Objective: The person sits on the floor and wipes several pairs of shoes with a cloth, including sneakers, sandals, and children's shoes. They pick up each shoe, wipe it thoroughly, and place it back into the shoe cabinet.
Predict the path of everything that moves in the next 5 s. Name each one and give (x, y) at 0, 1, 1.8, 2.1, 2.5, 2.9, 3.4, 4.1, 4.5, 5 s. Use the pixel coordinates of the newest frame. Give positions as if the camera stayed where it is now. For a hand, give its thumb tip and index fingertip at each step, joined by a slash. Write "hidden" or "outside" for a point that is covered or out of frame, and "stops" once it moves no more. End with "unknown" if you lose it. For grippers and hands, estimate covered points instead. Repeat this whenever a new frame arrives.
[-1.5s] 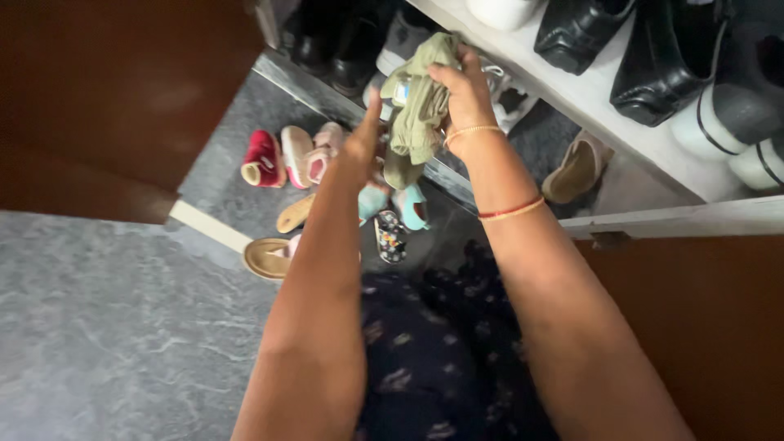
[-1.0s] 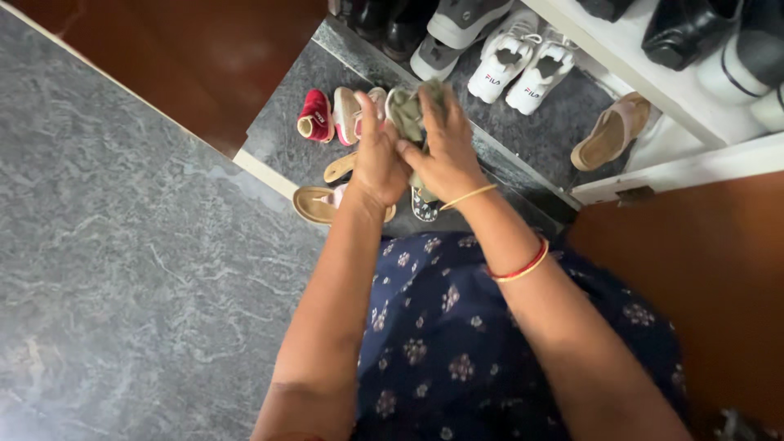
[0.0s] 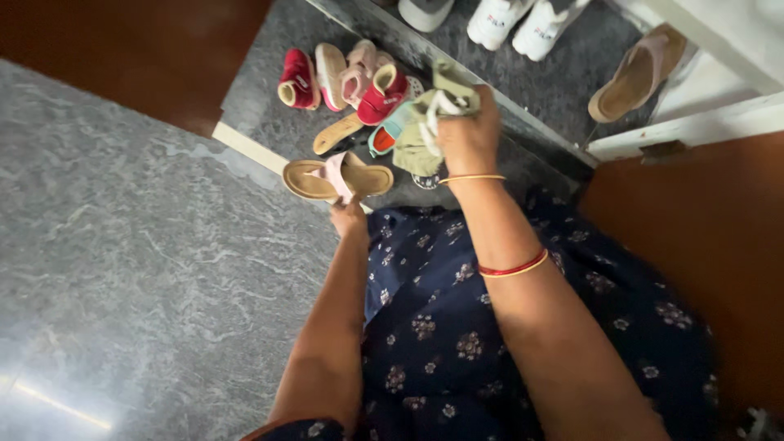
olive green cloth: (429, 125) (405, 108) (385, 172) (382, 115) (298, 189) (301, 187) (344, 173) (394, 165) (388, 131) (404, 129)
pink-strap sandal with tan sole: (338, 179) (352, 166) (325, 161) (288, 214) (271, 197) (272, 221) (274, 191) (351, 166) (332, 184) (368, 175)
left hand: (357, 193)/(346, 197) (343, 202)/(340, 181) (250, 164)/(304, 130) (233, 183)/(305, 136) (225, 188)/(281, 147) (286, 183)/(335, 161) (233, 184)/(281, 128) (368, 199)/(374, 158) (371, 193)/(349, 121) (353, 179)/(356, 111)
right hand: (443, 123)/(451, 96) (386, 115)/(406, 88) (372, 139)/(381, 117) (351, 138)/(387, 103) (327, 200)/(297, 172) (318, 203)/(294, 183) (341, 167)/(343, 135) (402, 112)/(405, 116) (371, 121)/(380, 99) (395, 126)/(406, 101)

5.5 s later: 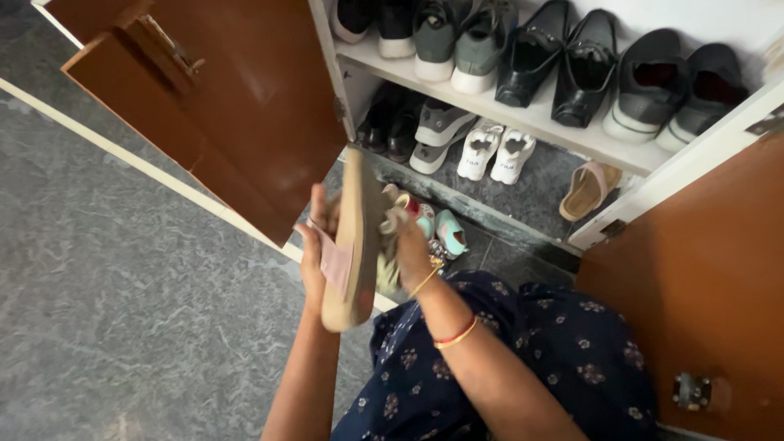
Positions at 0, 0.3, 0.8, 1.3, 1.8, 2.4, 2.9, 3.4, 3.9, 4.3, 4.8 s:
olive green cloth: (390, 245) (407, 256) (450, 265) (528, 247) (540, 252) (557, 249) (559, 248) (556, 250) (529, 214) (528, 221) (549, 199)
pink-strap sandal with tan sole: (352, 241) (360, 200) (435, 181) (529, 195) (552, 207) (561, 217) (568, 221) (565, 215) (578, 206) stops
pink-strap sandal with tan sole: (589, 190) (589, 190) (589, 190) (589, 190) hidden hidden (581, 215) (579, 211) (592, 203) stops
left hand: (299, 228)/(322, 190) (345, 191)/(330, 158) (480, 187)/(462, 191) (520, 205)/(485, 209) (543, 210)/(534, 198) (556, 221)/(550, 200) (563, 253)/(561, 230) (547, 227)/(540, 220) (504, 199)/(530, 207) (534, 205)/(534, 197) (540, 193)/(525, 188)
right hand: (395, 214)/(384, 213) (397, 236)/(400, 213) (467, 228)/(461, 223) (546, 202)/(538, 207) (554, 218)/(558, 220) (560, 216)/(580, 213) (562, 223)/(579, 220) (560, 225)/(575, 223) (537, 200)/(542, 189) (547, 195)/(550, 189) (558, 205)/(567, 187)

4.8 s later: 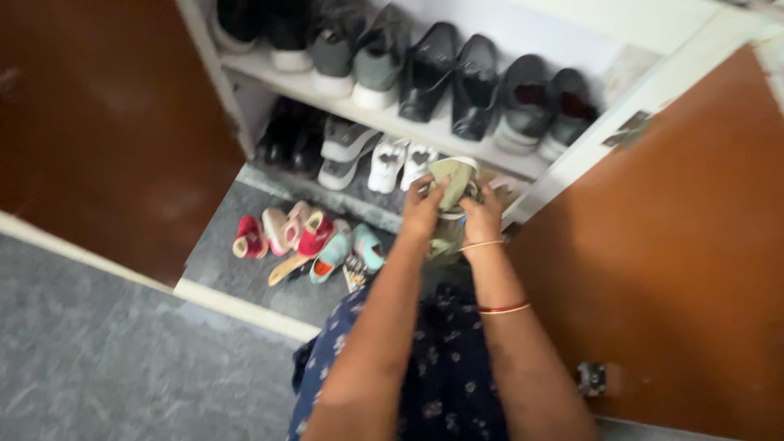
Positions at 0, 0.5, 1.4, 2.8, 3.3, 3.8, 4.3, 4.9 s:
olive green cloth: (452, 190) (458, 178) (451, 189) (235, 262) (238, 262) (206, 283) (179, 305) (236, 262)
mint green child's shoe: (331, 256) (331, 256) (321, 248) (201, 279) (210, 276) (199, 283) (187, 285) (213, 288)
left hand: (442, 185)/(431, 181) (444, 189)/(435, 177) (316, 253)/(313, 259) (191, 291)/(246, 255) (265, 300)/(256, 279) (260, 298)/(248, 269) (231, 288)/(208, 278) (266, 314)/(248, 287)
right hand: (460, 195)/(466, 179) (455, 175)/(456, 166) (444, 187)/(456, 170) (229, 274)/(243, 229) (242, 268)/(237, 237) (210, 294)/(198, 265) (188, 329)/(169, 304) (239, 271)/(234, 247)

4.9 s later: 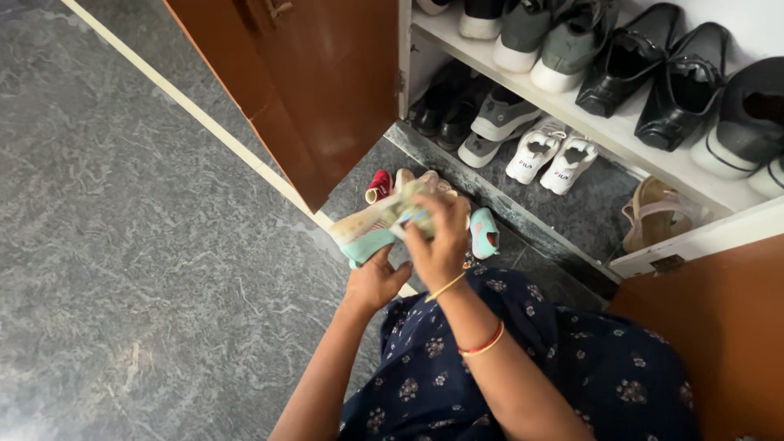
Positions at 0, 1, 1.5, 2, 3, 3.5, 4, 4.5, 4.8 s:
olive green cloth: (414, 211) (434, 202) (406, 239) (413, 246) (412, 201) (380, 222) (424, 208) (404, 249) (402, 252)
mint green child's shoe: (374, 229) (391, 210) (388, 181) (383, 178) (388, 216) (356, 204) (391, 235) (381, 193) (371, 173)
left hand: (406, 268)/(397, 239) (361, 230)/(398, 215) (303, 208)/(374, 190) (397, 216)/(390, 189) (409, 267)/(403, 244) (348, 225)/(361, 200) (367, 233)/(388, 241) (378, 192)/(383, 187) (386, 202)/(375, 208)
right hand: (413, 220)/(418, 196) (428, 207)/(441, 187) (409, 223)/(402, 192) (422, 207)/(413, 193) (417, 219)/(410, 189) (387, 237)/(376, 220) (423, 207)/(427, 186) (416, 216)/(403, 206) (401, 218)/(408, 211)

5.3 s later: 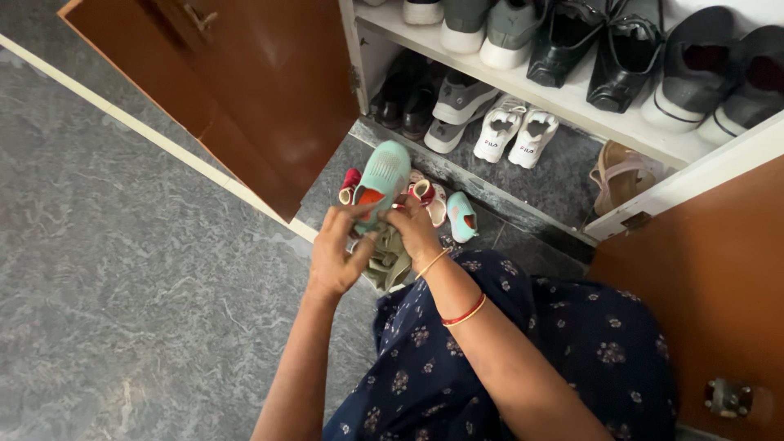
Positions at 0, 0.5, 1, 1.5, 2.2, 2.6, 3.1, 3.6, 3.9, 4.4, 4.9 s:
olive green cloth: (387, 260) (387, 262) (391, 264) (389, 247) (562, 229) (569, 217) (547, 214) (496, 193) (416, 186) (364, 212) (382, 200)
mint green child's shoe: (381, 184) (365, 190) (379, 189) (383, 157) (568, 184) (579, 180) (563, 167) stops
mint green child's shoe: (462, 217) (462, 217) (462, 217) (462, 217) (462, 217) (462, 217) (448, 210) (440, 209) (395, 196) (345, 214) (359, 242)
left hand: (370, 236)/(367, 209) (371, 230)/(363, 213) (370, 219)/(349, 203) (376, 184)/(370, 176) (463, 228)/(452, 215) (454, 241)/(434, 222) (456, 224)/(428, 220) (433, 213)/(440, 215) (412, 218)/(413, 192) (338, 225)/(344, 200) (352, 251)/(350, 210)
right hand: (383, 213)/(383, 201) (380, 217)/(378, 205) (387, 218)/(385, 208) (383, 218)/(385, 198) (559, 196)/(570, 196) (573, 189)/(585, 186) (546, 185)/(555, 182) (503, 156)/(503, 160) (412, 161)/(413, 146) (359, 210)/(361, 183) (382, 208)/(383, 189)

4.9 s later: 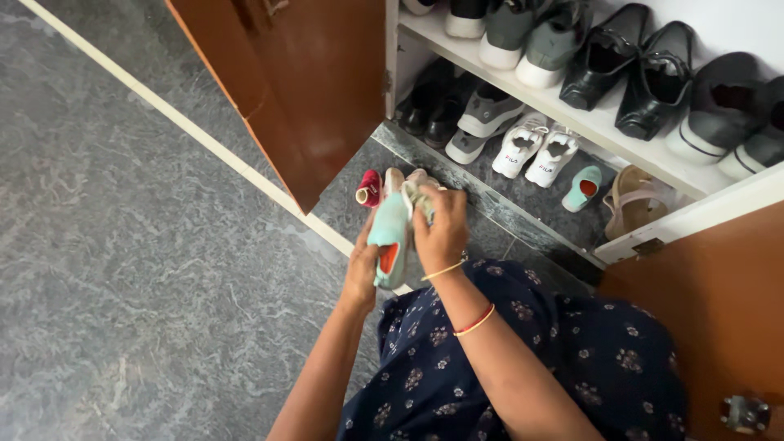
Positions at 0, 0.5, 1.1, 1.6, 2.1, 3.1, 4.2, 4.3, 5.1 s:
olive green cloth: (420, 198) (411, 240) (412, 213) (408, 220) (416, 216) (399, 237) (413, 226) (400, 233) (421, 223)
mint green child's shoe: (390, 239) (377, 210) (389, 239) (400, 249) (408, 253) (359, 198) (395, 213) (390, 202) (401, 238)
left hand: (381, 247)/(381, 206) (346, 220)/(371, 203) (365, 220)/(379, 201) (385, 221)/(387, 201) (397, 235)/(395, 210) (330, 199)/(367, 176) (385, 221)/(383, 194) (373, 213)/(372, 186) (392, 234)/(394, 205)
right hand: (419, 206)/(423, 187) (407, 231)/(410, 213) (405, 219)/(413, 196) (409, 225)/(410, 204) (416, 216)/(418, 192) (397, 237)/(405, 218) (409, 220)/(416, 200) (395, 235)/(397, 213) (419, 216)/(426, 198)

